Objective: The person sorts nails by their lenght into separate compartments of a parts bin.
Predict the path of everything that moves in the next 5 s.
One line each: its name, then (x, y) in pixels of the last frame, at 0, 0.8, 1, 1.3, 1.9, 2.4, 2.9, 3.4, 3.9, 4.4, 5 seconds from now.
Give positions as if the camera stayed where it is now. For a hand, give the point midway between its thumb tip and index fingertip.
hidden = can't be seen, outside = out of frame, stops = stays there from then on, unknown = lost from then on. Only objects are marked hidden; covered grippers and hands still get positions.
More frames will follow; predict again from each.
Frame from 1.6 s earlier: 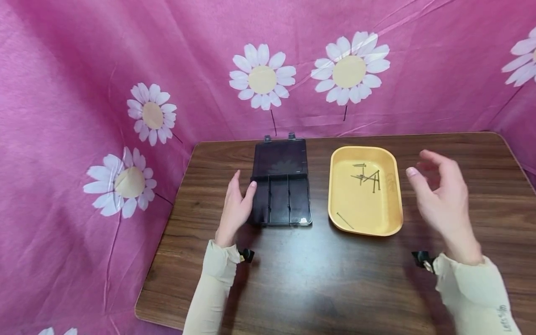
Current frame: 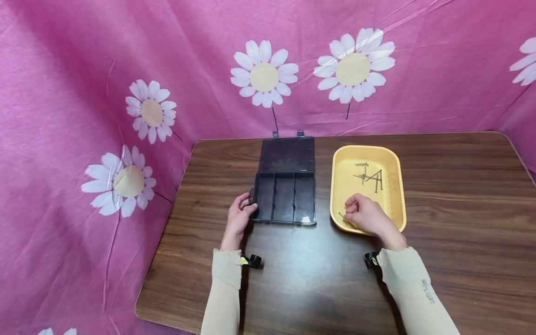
long metal nail: (347, 219) (349, 217) (349, 219) (349, 219) (348, 218) (347, 217) (348, 214) (349, 212) (349, 211) (350, 210) (356, 197)
right hand: (353, 213) (361, 217) (362, 219) (361, 221) (360, 222) (358, 221) (357, 219) (358, 216) (358, 213) (358, 208) (365, 192)

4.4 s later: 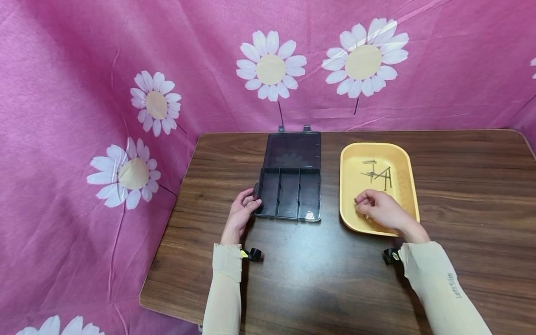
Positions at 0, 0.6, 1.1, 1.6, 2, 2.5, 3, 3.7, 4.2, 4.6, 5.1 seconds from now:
long metal nail: (357, 207) (365, 195) (361, 192) (340, 193) (319, 197) (312, 203) (311, 206) (308, 209) (304, 211) stops
right hand: (364, 206) (373, 190) (370, 187) (347, 191) (325, 196) (315, 199) (316, 201) (316, 204) (316, 205) (317, 204) (326, 198)

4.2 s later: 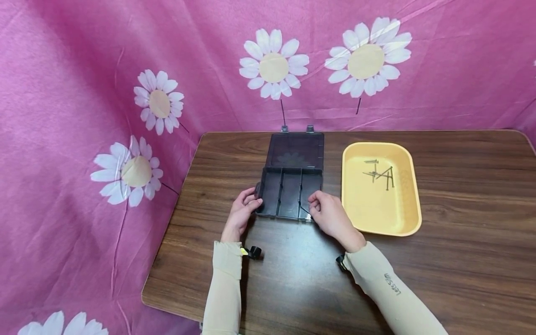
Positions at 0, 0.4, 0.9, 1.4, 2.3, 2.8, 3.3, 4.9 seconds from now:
long metal nail: (388, 181) (388, 181) (388, 181) (388, 181) hidden hidden hidden (367, 201)
right hand: (318, 204) (319, 203) (328, 197) (352, 192) (386, 193) (387, 196) (391, 193) (382, 211)

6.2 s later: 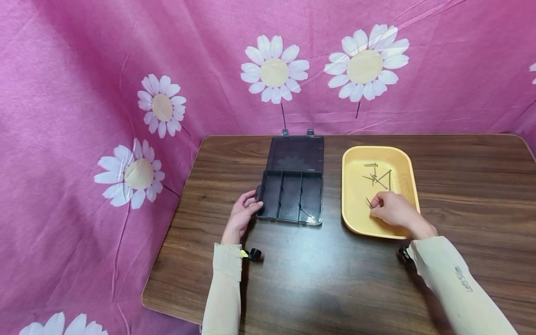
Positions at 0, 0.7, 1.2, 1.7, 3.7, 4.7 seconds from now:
long metal nail: (369, 203) (368, 197) (369, 196) (374, 191) (322, 191) (312, 194)
right hand: (382, 212) (375, 203) (377, 203) (380, 194) (327, 191) (321, 198)

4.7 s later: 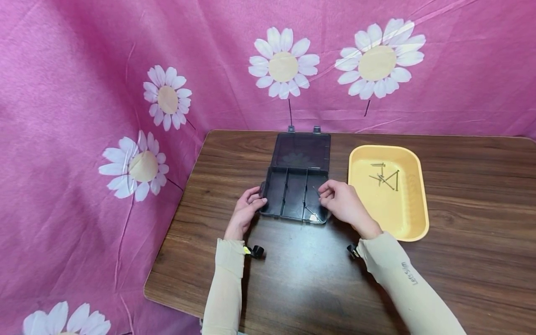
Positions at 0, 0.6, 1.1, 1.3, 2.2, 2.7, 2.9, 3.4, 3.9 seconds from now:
long metal nail: (318, 193) (317, 198) (313, 204) stops
right hand: (327, 197) (326, 199) (326, 198) (327, 198) (363, 189) (396, 190) (399, 187) (393, 190) (390, 190)

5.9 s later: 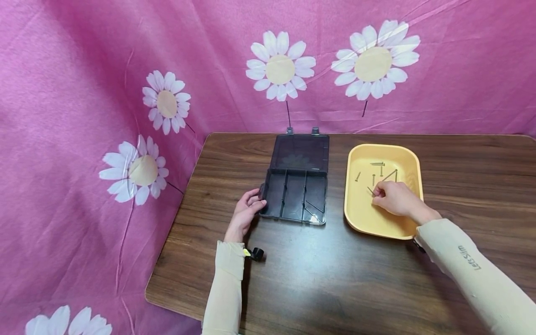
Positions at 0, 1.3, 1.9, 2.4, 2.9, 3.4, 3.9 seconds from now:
long metal nail: (372, 192) (371, 186) (373, 182) (375, 178) (371, 177) (367, 176) (353, 176)
right hand: (384, 200) (381, 191) (384, 187) (386, 185) unknown

